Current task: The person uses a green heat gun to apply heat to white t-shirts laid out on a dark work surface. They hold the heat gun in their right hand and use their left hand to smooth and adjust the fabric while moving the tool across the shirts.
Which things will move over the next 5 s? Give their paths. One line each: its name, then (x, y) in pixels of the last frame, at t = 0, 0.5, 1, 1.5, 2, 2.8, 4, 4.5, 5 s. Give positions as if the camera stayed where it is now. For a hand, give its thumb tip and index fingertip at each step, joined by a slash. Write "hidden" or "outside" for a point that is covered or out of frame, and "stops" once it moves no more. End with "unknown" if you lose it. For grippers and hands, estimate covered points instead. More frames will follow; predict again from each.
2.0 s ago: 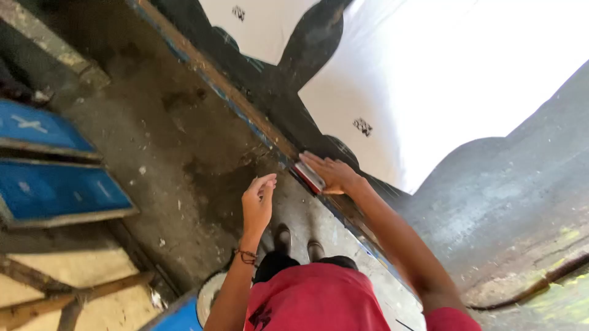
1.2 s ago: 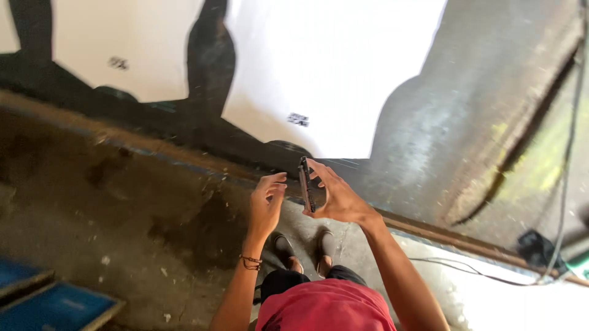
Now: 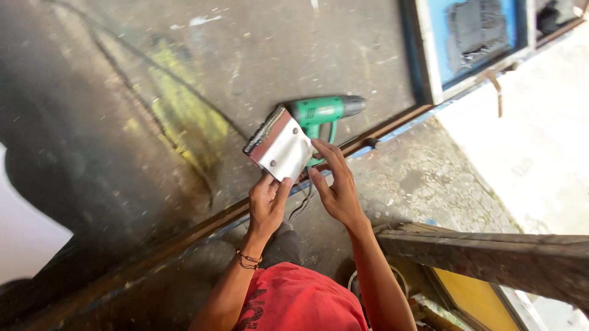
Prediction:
metal squeegee with red blade: (280, 145) (432, 81) (577, 7) (541, 42) (514, 72) (550, 30) (535, 72) stops
green heat gun: (320, 118) (320, 118) (320, 118) (320, 118) (320, 118) (320, 118) (341, 122) (338, 139) (343, 119)
dark power cord: (184, 85) (184, 85) (184, 85) (184, 85) (184, 85) (184, 85) (265, 142) (257, 135) (221, 94)
left hand: (291, 180)/(294, 167) (385, 138)/(385, 125) (469, 102)/(465, 99) (459, 80)/(455, 80) (458, 75)/(453, 76) (435, 96)/(429, 94) (256, 142)/(239, 136) (252, 127)/(230, 108) (169, 55)/(109, 31)
right hand: (308, 167)/(310, 138) (397, 124)/(394, 125) (524, 62)/(530, 56) (528, 74)/(529, 68) (498, 106)/(493, 98) (497, 77)/(493, 74) (312, 154)/(318, 141) (306, 168)/(305, 154) (297, 157)/(292, 146)

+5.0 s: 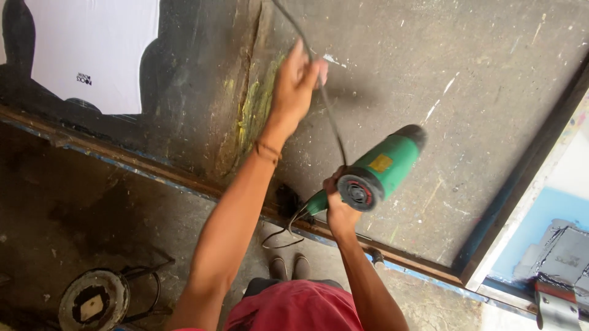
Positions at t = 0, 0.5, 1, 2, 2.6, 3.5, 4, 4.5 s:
green heat gun: (377, 172) (364, 201) (241, 177) outside outside outside outside outside
dark power cord: (326, 99) (243, 121) (40, 163) outside outside outside outside outside
left hand: (321, 60)/(307, 27) (160, 12)/(135, 1) outside outside outside outside outside/(6, 115) (13, 86)/(24, 84)
right hand: (329, 182)/(333, 173) (323, 235)/(333, 215) (242, 229)/(242, 223) outside outside outside outside outside/(3, 70)

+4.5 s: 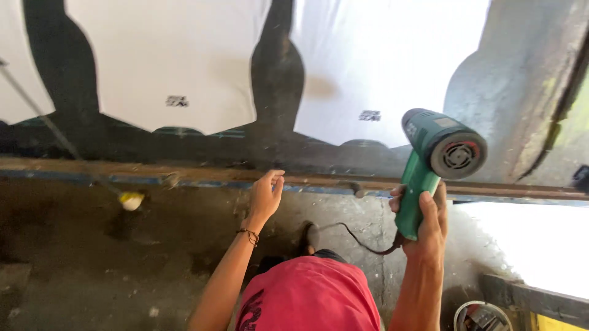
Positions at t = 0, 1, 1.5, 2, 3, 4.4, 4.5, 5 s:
green heat gun: (436, 154) (386, 144) (378, 149) (387, 154) (392, 130) (395, 135) (397, 135) (421, 136)
dark power cord: (350, 232) (321, 223) (302, 231) (309, 229) (301, 227) (310, 223) (311, 222) (311, 228)
white t-shirt with black logo: (382, 64) (382, 64) (382, 64) (382, 64) (382, 64) (321, 53) stops
left hand: (281, 179)/(283, 172) (251, 154)/(258, 146) (238, 142)/(269, 133) (254, 158)/(259, 162) (240, 110)/(236, 104) (266, 102)/(274, 114) (269, 101)/(278, 110) (274, 99)/(286, 98)
right hand: (428, 192)/(423, 176) (397, 182)/(374, 170) (388, 202)/(364, 174) (388, 208)/(367, 175) (387, 183)/(375, 144) (382, 194)/(370, 151) (383, 195)/(370, 151) (402, 203)/(389, 154)

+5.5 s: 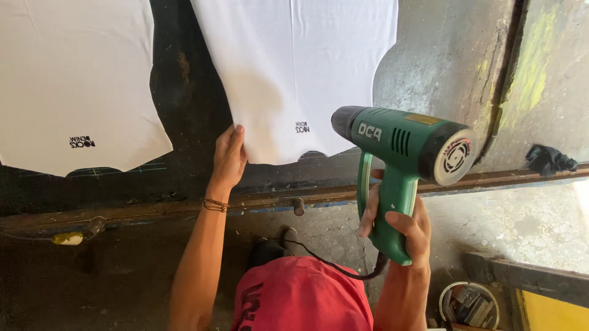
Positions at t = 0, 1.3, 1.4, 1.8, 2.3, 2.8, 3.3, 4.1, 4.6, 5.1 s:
green heat gun: (400, 152) (370, 157) (373, 158) (381, 164) (381, 159) (382, 163) (376, 160) (381, 158) (378, 149) (381, 137)
dark power cord: (311, 254) (296, 260) (297, 261) (296, 259) (296, 255) (293, 254) (293, 252) (294, 252) (308, 237) (309, 230)
white t-shirt with black logo: (299, 74) (311, 67) stops
left hand: (240, 126)/(251, 131) (262, 137)/(258, 122) (263, 136)/(258, 121) (262, 135)/(256, 120) (263, 136)/(257, 121) (263, 135)/(257, 120) (262, 135)/(257, 117) (263, 134)/(256, 116) (271, 134)/(266, 117) (273, 131)/(274, 112)
right hand: (391, 214)/(362, 204) (370, 207)/(353, 169) (371, 205)/(355, 170) (399, 201)/(369, 181) (401, 198)/(367, 177) (399, 204)/(368, 181) (393, 197)/(362, 176) (398, 199)/(365, 175) (388, 186)/(359, 158) (382, 177)/(361, 158)

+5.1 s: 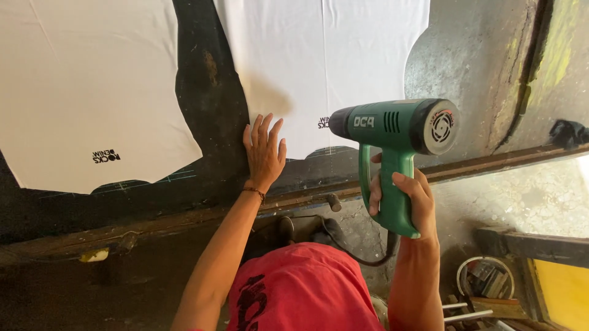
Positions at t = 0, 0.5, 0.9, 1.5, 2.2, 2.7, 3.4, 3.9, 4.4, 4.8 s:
green heat gun: (394, 136) (397, 131) (399, 131) (397, 127) (390, 127) (389, 127) (407, 127) (407, 128) (406, 131) (400, 134)
dark power cord: (329, 234) (336, 231) (356, 224) (351, 223) (354, 223) (353, 221) (355, 222) (351, 225) (350, 224) (345, 228)
white t-shirt with black logo: (324, 72) (324, 72) (324, 72) (324, 72) (324, 72) (324, 72) (317, 59) (325, 59) stops
left hand: (283, 138)/(283, 120) (283, 138)/(282, 120) (285, 138)/(282, 122) (287, 139)/(283, 121) (287, 139)/(282, 121) (284, 134)/(278, 117) (244, 122)/(239, 125) (250, 119)/(254, 128) (245, 125)/(246, 134) (283, 137)/(278, 124)
right hand: (399, 176)/(375, 159) (402, 170)/(377, 154) (400, 169)/(378, 154) (398, 166)/(376, 149) (397, 168)/(370, 148) (397, 168)/(369, 149) (404, 166)/(383, 146) (408, 168)/(384, 150) (411, 171)/(385, 151) (406, 172)/(381, 152)

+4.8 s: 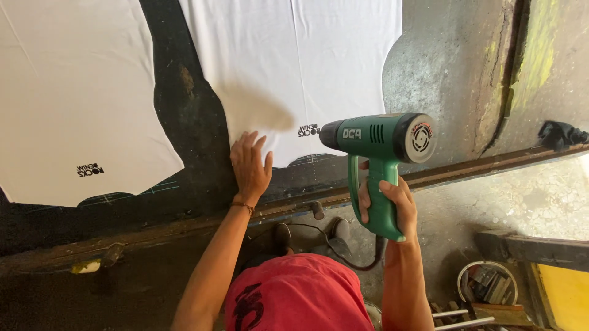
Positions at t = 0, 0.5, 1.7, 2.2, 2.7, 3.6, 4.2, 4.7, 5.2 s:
green heat gun: (378, 147) (380, 152) (382, 153) (380, 155) (371, 153) (361, 153) (365, 146) (376, 146) (375, 144)
left hand: (272, 149)/(266, 136) (279, 153)/(278, 135) (280, 149)/(279, 131) (279, 149)/(278, 130) (278, 147)/(275, 128) (276, 144)/(274, 127) (282, 141)/(278, 123) stops
right hand: (384, 184)/(361, 164) (384, 188)/(363, 169) (383, 189)/(365, 170) (383, 193)/(363, 171) (374, 192)/(355, 171) (368, 193)/(347, 173) (370, 183)/(350, 162) (377, 184)/(359, 162) (374, 181)/(356, 159)

